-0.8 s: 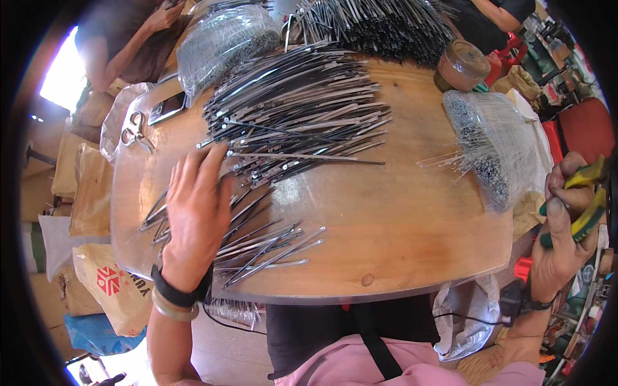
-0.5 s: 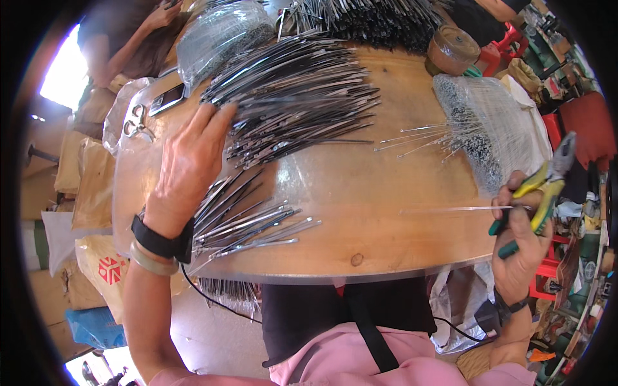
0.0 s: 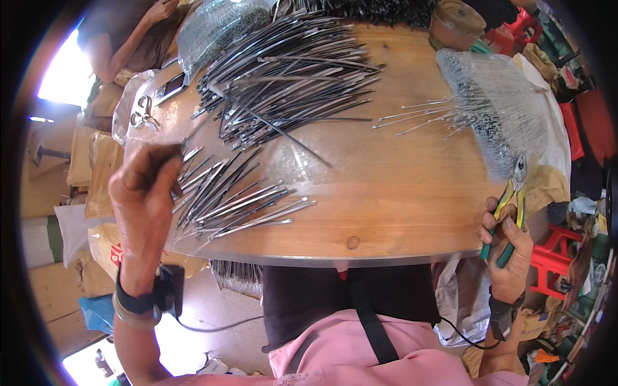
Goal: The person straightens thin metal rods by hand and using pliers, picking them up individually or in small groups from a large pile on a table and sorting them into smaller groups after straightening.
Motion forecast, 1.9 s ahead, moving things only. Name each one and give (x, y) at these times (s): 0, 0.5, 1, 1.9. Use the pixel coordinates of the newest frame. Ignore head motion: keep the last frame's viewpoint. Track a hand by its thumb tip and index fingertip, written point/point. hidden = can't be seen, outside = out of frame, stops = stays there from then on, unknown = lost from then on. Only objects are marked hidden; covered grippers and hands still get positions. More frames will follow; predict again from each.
yellow and green pliers: (510, 205) (499, 216) (520, 217) (378, 242)
long dark metal rod: (205, 121) (231, 168) (321, 189) (305, 238)
left hand: (180, 157)/(183, 145) (177, 234)/(180, 222) (316, 288)/(345, 250) (350, 303)/(358, 290)
right hand: (510, 220)/(505, 214) (509, 242)/(505, 243) (515, 252)/(510, 239) (420, 267)/(410, 245)

